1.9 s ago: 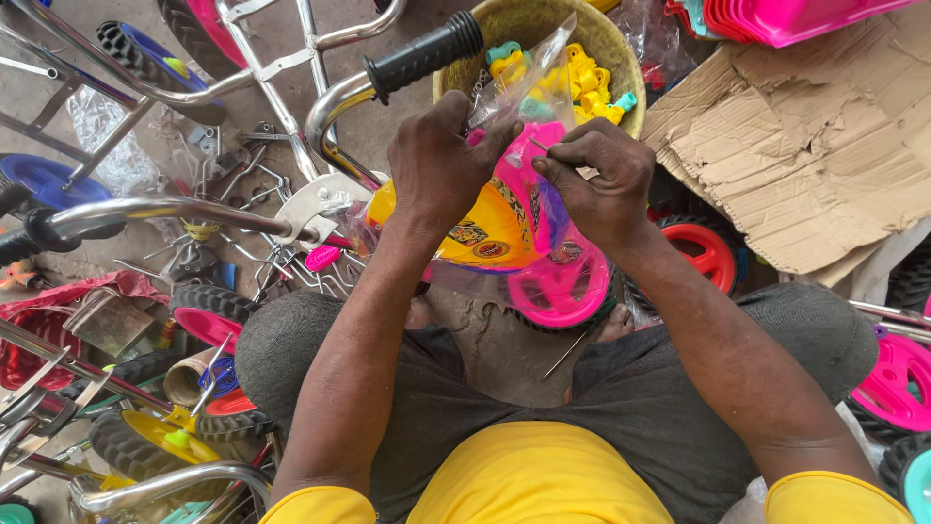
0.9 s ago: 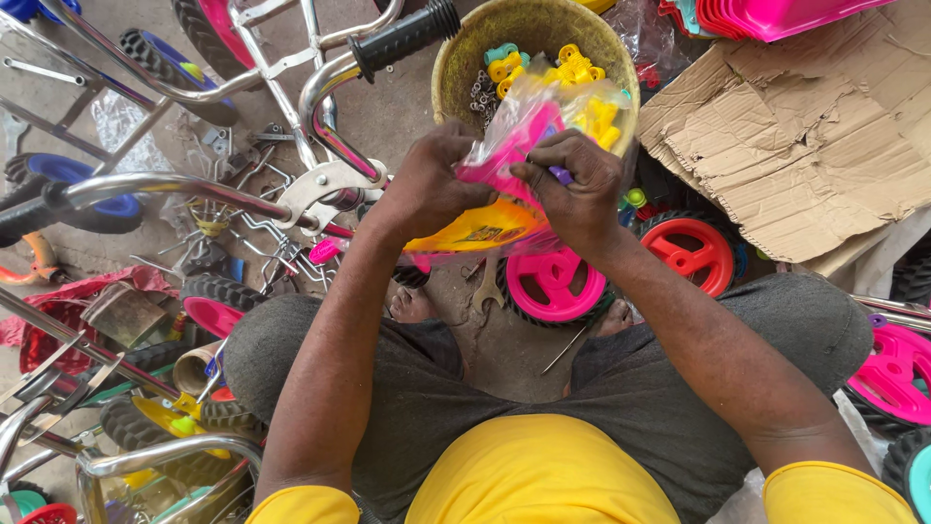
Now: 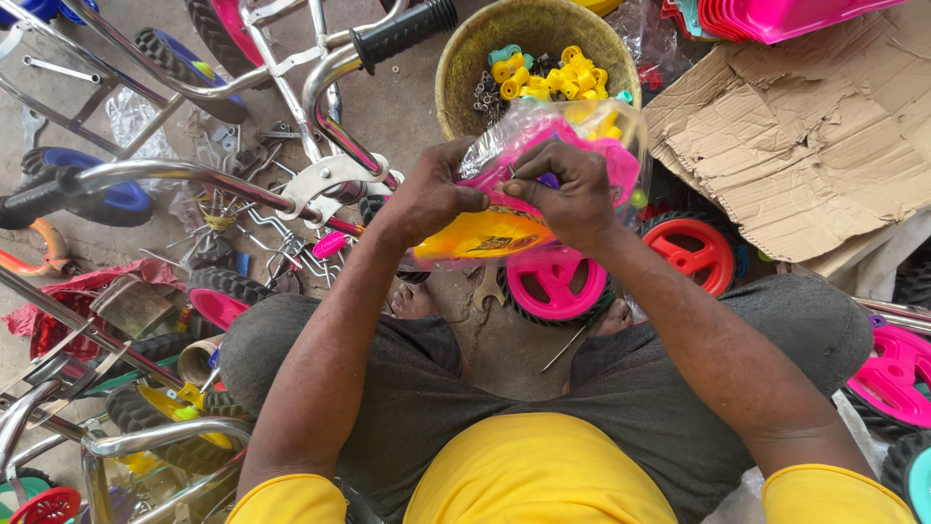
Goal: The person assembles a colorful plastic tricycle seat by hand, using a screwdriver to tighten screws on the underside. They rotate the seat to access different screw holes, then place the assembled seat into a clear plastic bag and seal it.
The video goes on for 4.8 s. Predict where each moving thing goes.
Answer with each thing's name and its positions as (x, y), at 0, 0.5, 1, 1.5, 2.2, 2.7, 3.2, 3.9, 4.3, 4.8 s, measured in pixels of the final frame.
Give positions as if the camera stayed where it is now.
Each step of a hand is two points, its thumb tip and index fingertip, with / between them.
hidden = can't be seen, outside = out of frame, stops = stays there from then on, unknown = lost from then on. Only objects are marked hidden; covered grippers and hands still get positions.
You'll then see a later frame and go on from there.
pink and yellow plastic tricycle part in clear bag: (509, 189) (527, 203) (524, 188) (528, 187) (549, 186) (597, 206) (609, 101) (592, 114) (594, 130) (604, 148)
left hand: (489, 204)/(501, 162) (481, 206)/(496, 163) (449, 203)/(448, 144) (445, 199)/(437, 153) (607, 258)/(605, 206) (701, 152)/(713, 107) (442, 132)/(464, 112) (448, 175)/(461, 166) (463, 192)/(463, 183) (489, 209)/(484, 196)
right hand: (510, 188)/(521, 182) (555, 167)/(551, 155) (669, 158)/(668, 155) (667, 141)/(661, 140) (682, 145)/(674, 143) (743, 119)/(741, 131) (814, 137)/(759, 154) (744, 124)/(730, 136) (742, 104)/(730, 99) (740, 29)/(741, 35)

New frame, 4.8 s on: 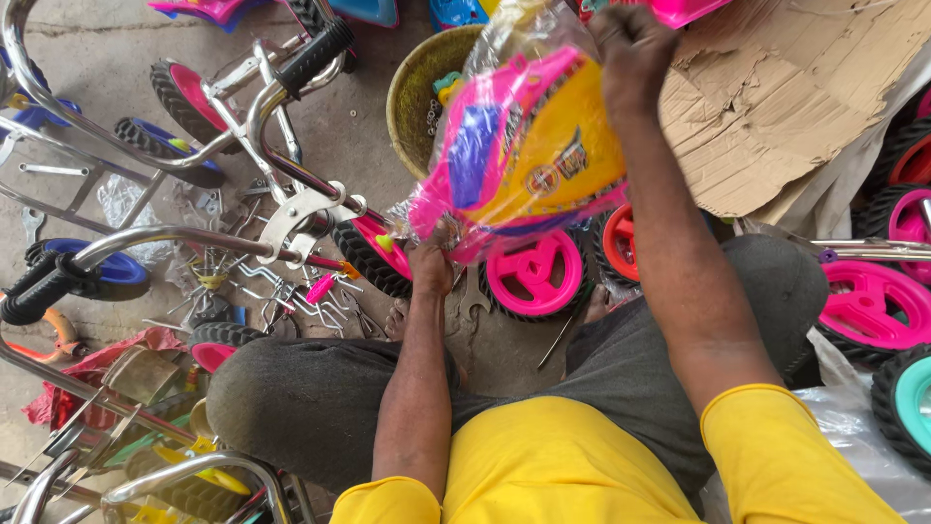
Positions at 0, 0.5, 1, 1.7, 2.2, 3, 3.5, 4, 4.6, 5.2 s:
pink and yellow plastic tricycle part in clear bag: (524, 143) (469, 113) (470, 106) (475, 100) (481, 96) (481, 89) (480, 89) (476, 92) (494, 92) (472, 125)
left hand: (444, 222)/(439, 212) (413, 216)/(430, 204) (414, 217)/(432, 203) (412, 212)/(431, 198) (410, 212)/(431, 197) (406, 208)/(423, 194) (404, 207)/(419, 195) (402, 208)/(414, 197) (426, 210)/(434, 192) (478, 235)/(480, 227)
right hand: (595, 19)/(597, 23) (616, 93)/(617, 85) (585, 107)/(586, 100) (605, 105)/(603, 103) (596, 103)/(596, 104) (602, 86)/(603, 91) (588, 88)/(594, 93) (585, 85)/(597, 93) (605, 77)/(609, 67) (558, 100)/(569, 83)

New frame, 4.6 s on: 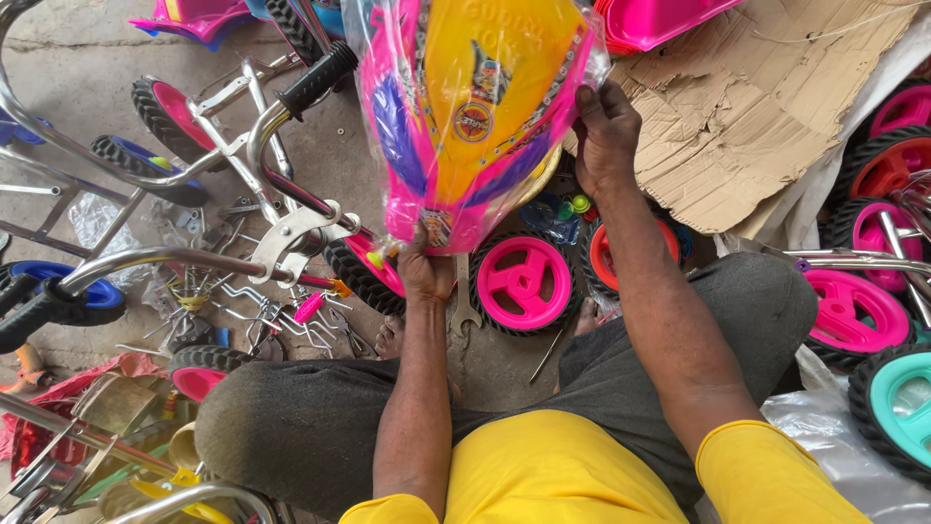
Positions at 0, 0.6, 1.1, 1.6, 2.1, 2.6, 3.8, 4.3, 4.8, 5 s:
pink and yellow plastic tricycle part in clear bag: (477, 105) (458, 137) (423, 290) (333, 275) (329, 233) (335, 204) (342, 223) (350, 229) (350, 249) (360, 239)
left hand: (416, 222)/(422, 205) (468, 245)/(469, 237) (424, 260)/(403, 197) (355, 270)/(355, 246) (320, 185)/(326, 163) (317, 204)/(316, 177) (324, 164)/(326, 145) (342, 181)/(333, 126) (337, 175)/(337, 148) (327, 173)/(326, 143)
right hand: (583, 87)/(586, 77) (541, 110)/(551, 94) (444, 242)/(439, 222) (380, 240)/(378, 222) (349, 187)/(359, 170) (355, 192)/(361, 172) (353, 189)/(374, 169) (356, 177)/(371, 158) (351, 170)/(367, 158) (363, 161)/(368, 151)

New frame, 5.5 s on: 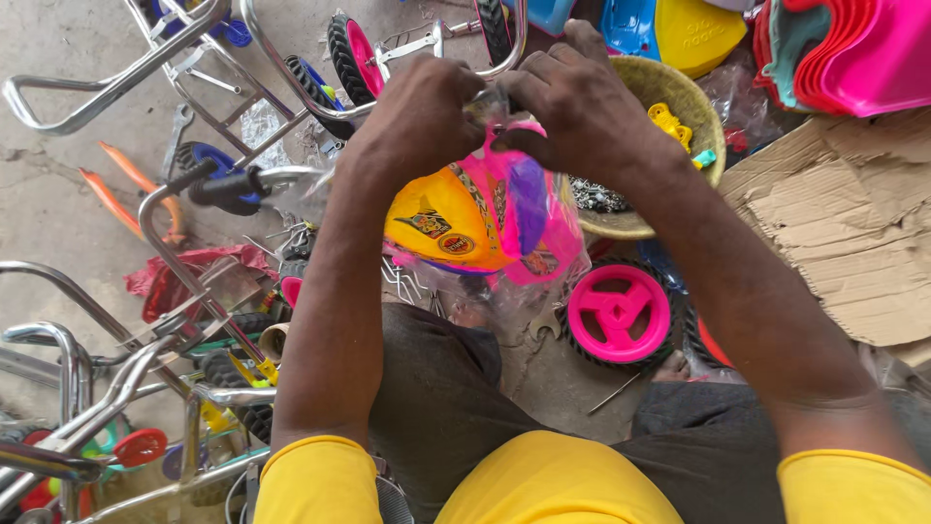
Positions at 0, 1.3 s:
pink and yellow plastic tricycle part in clear bag: (465, 215) (444, 213)
left hand: (474, 120)/(476, 101) (495, 146)/(517, 84)
right hand: (500, 140)/(504, 86) (508, 143)/(542, 107)

